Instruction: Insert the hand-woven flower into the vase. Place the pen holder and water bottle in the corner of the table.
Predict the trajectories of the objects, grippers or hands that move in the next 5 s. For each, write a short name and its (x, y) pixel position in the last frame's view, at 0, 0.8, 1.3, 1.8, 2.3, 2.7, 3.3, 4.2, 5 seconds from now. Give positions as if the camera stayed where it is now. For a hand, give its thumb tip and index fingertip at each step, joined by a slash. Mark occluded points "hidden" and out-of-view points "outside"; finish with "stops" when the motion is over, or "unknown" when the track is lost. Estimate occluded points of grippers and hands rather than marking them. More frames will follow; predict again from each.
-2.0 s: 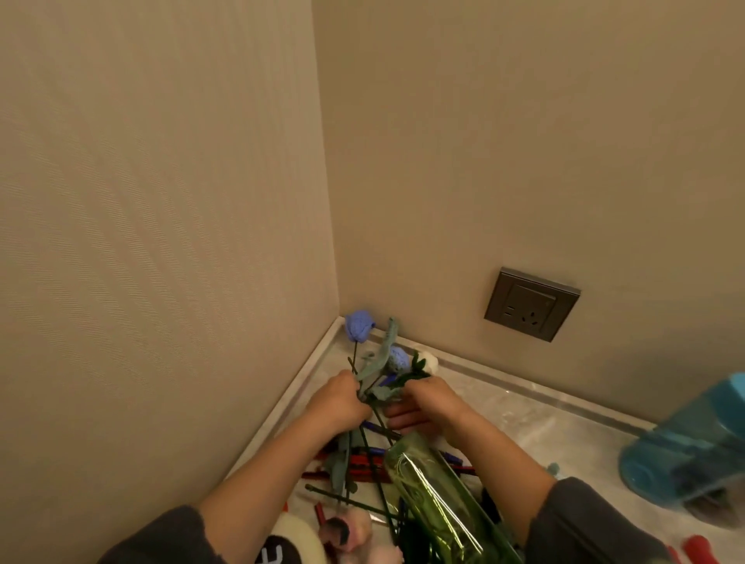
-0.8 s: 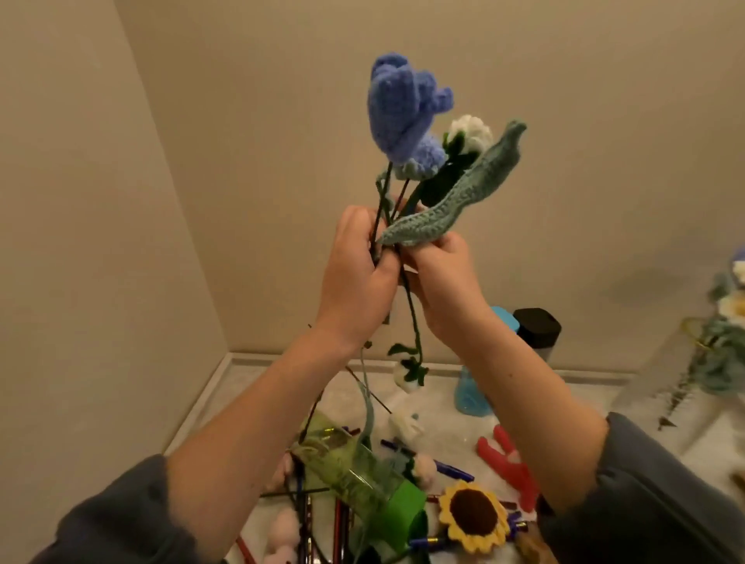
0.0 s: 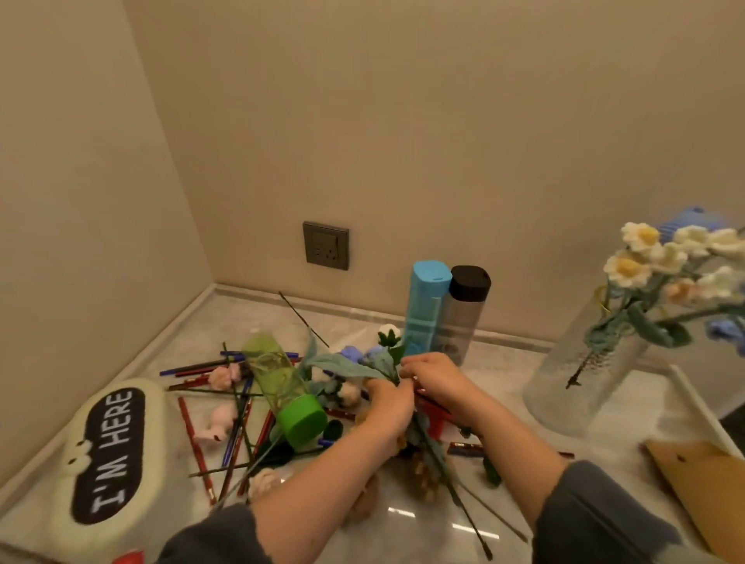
bunch of crocheted flowers with blue tulip: (370, 365) (372, 381) stops
wooden pen holder: (704, 494) (704, 494) (668, 507) (652, 518) (588, 490) (504, 428) (336, 303) (230, 271) (225, 271)
left hand: (408, 377)/(372, 379) (579, 396)/(574, 368) (743, 513)/(704, 482) outside/(659, 501) (669, 430)/(632, 459) (513, 375)/(510, 398) (290, 233)/(320, 262) (197, 252)/(204, 249) (194, 256)/(198, 281)
right hand: (407, 374)/(398, 374) (627, 406)/(611, 392) outside outside (648, 501)/(681, 476) (520, 438)/(534, 396) (300, 306)/(337, 260) (193, 285)/(230, 243) (202, 297)/(237, 265)

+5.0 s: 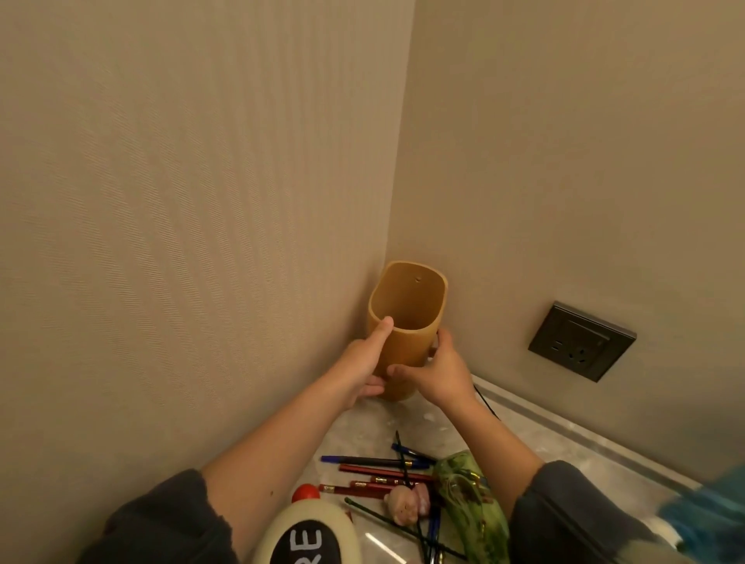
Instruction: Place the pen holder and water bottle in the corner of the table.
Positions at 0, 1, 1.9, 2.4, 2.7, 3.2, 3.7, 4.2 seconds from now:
white crocheted tulip: (487, 402) (507, 435) (636, 393) outside outside hidden hidden hidden
left hand: (392, 317)/(376, 338) (472, 399)/(462, 394) (611, 381)/(657, 446) outside unknown
right hand: (385, 369)/(425, 327) (500, 440)/(495, 421) (655, 423)/(643, 406) outside unknown

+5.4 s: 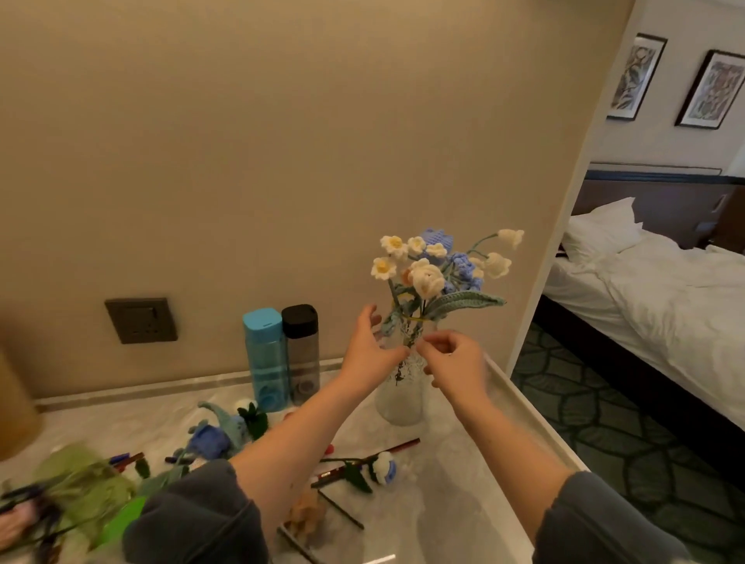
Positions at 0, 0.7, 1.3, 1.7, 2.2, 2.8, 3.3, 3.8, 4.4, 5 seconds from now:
blue water bottle: (267, 359) (267, 359) (267, 359) (257, 355) (223, 315) (88, 334) (49, 353) (64, 350) (65, 352) (54, 367)
left hand: (414, 345)/(375, 303) (245, 402)/(238, 378) (253, 357)/(234, 326) (267, 362)/(258, 332) (241, 323)/(217, 297) (96, 331)/(60, 294) (51, 351)/(25, 315) (80, 353)/(26, 330) (42, 351)/(29, 338) (9, 388)/(22, 366)
right hand: (418, 339)/(420, 338) (309, 388)/(300, 376) (263, 330)/(257, 290) (246, 346)/(247, 314) (192, 302)/(210, 257) (86, 310)/(102, 266) (57, 327)/(43, 292) (40, 343)/(66, 309) (88, 348)/(63, 335) (47, 381)/(57, 348)

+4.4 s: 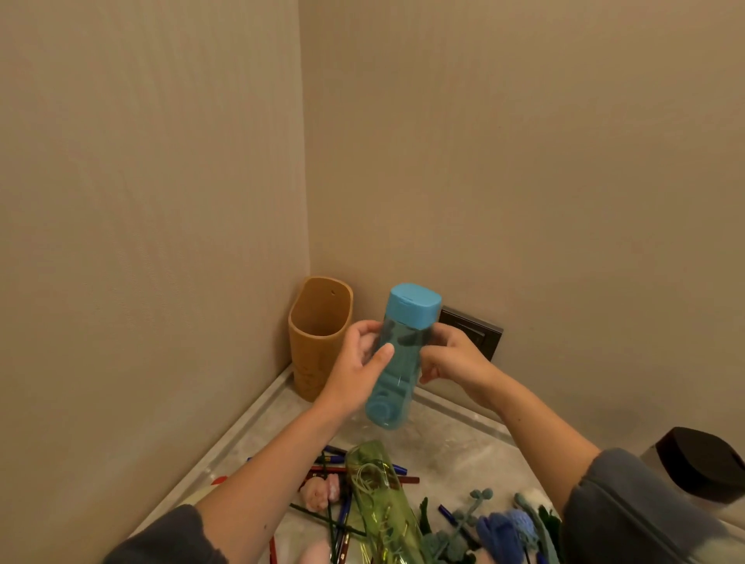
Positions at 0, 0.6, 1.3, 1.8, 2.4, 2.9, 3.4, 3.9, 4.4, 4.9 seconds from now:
blue water bottle: (402, 355) (383, 357) (375, 350) (370, 351) stops
grey water bottle with black cap: (689, 471) (689, 471) (689, 471) (689, 471) (689, 471) (676, 507) (621, 467) (481, 403) (409, 381) (410, 364)
left hand: (389, 348)/(380, 327) (349, 361)/(360, 342) (348, 390)/(350, 378) (364, 386)/(364, 371) (595, 454)/(606, 446) (655, 490)/(647, 451) (623, 430)/(614, 405) (472, 347)/(486, 343) (381, 405)/(375, 389) (385, 395)/(376, 381)
right hand: (420, 360)/(403, 333) (377, 373)/(388, 338) (361, 368)/(379, 334) (395, 381)/(420, 345) (663, 425)/(681, 385) (713, 508)/(734, 446) (661, 483)/(654, 428) (491, 411)/(507, 362) (400, 384)/(423, 356) (398, 369)/(422, 335)

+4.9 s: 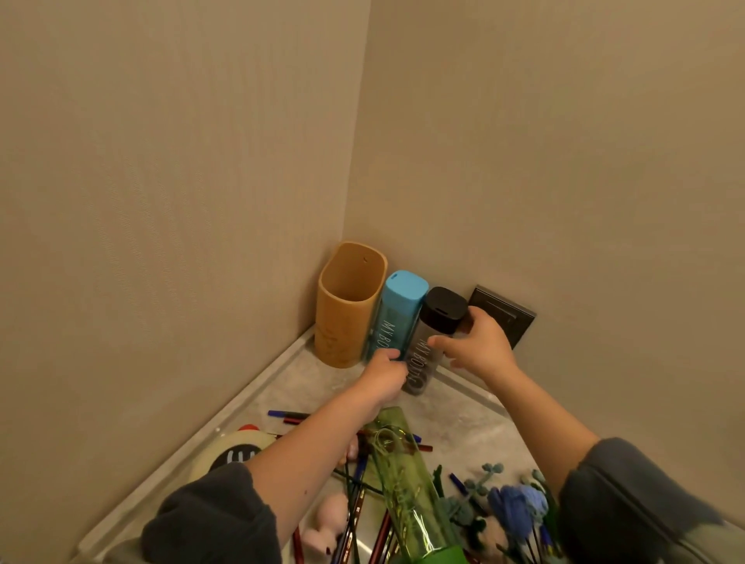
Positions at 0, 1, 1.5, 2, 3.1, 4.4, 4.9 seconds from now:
green water bottle: (412, 494) (427, 544) (427, 535) (453, 518) (491, 387) (463, 355) (461, 360)
left hand: (406, 366)/(396, 352) (378, 475)/(430, 433) (387, 491)/(434, 439) (409, 479)/(448, 439) (448, 395)/(451, 368) (444, 400)/(436, 381) (440, 406)/(437, 380)
right hand: (425, 341)/(450, 312) (424, 475)/(433, 444) (418, 521)/(434, 476) (438, 513)/(444, 447) (479, 381)/(494, 359) (451, 384)/(465, 360) (467, 393)/(492, 364)

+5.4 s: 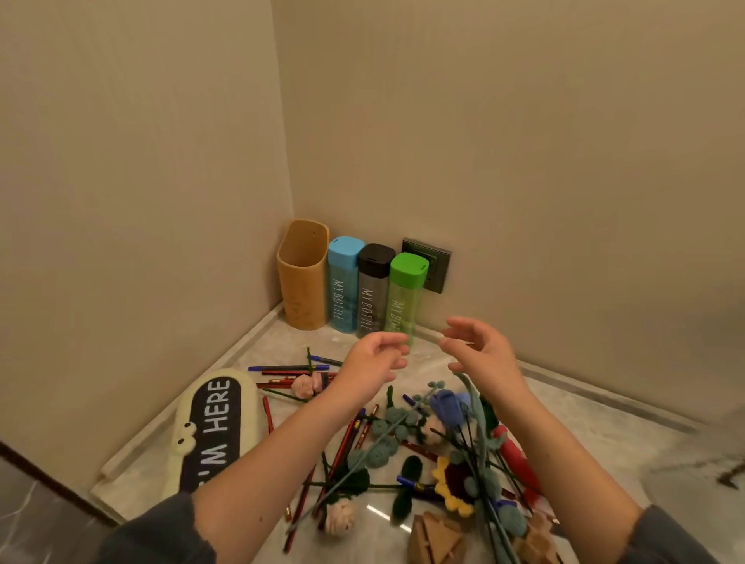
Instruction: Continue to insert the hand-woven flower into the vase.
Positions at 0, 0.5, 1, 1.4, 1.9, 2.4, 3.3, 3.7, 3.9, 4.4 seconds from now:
bunch of crocheted flowers with blue tulip: (463, 428) (463, 428) (463, 428) (464, 433) (462, 389) (448, 395) (463, 360) (448, 345) (431, 356) (411, 370)
crocheted eucalyptus sprig: (495, 494) (495, 494) (495, 494) (491, 486) (476, 430) (444, 425) (428, 413) (438, 452) (436, 459) (433, 458)
left hand: (394, 349)/(406, 337) (442, 461)/(458, 443) (457, 498)/(472, 475) (472, 493)/(477, 474) (489, 447)/(495, 445) (450, 432)/(463, 429) (441, 424)/(428, 407) (470, 382)/(468, 372) (454, 381)/(466, 392) (437, 396)/(449, 400)
right hand: (442, 341)/(446, 320) (508, 464)/(509, 447) (485, 521)/(506, 516) (492, 511)/(496, 512) (493, 461)/(484, 455) (477, 427)/(482, 440) (471, 398)/(459, 404) (468, 408)/(453, 412) (463, 431)/(451, 442) (475, 440)/(465, 420)

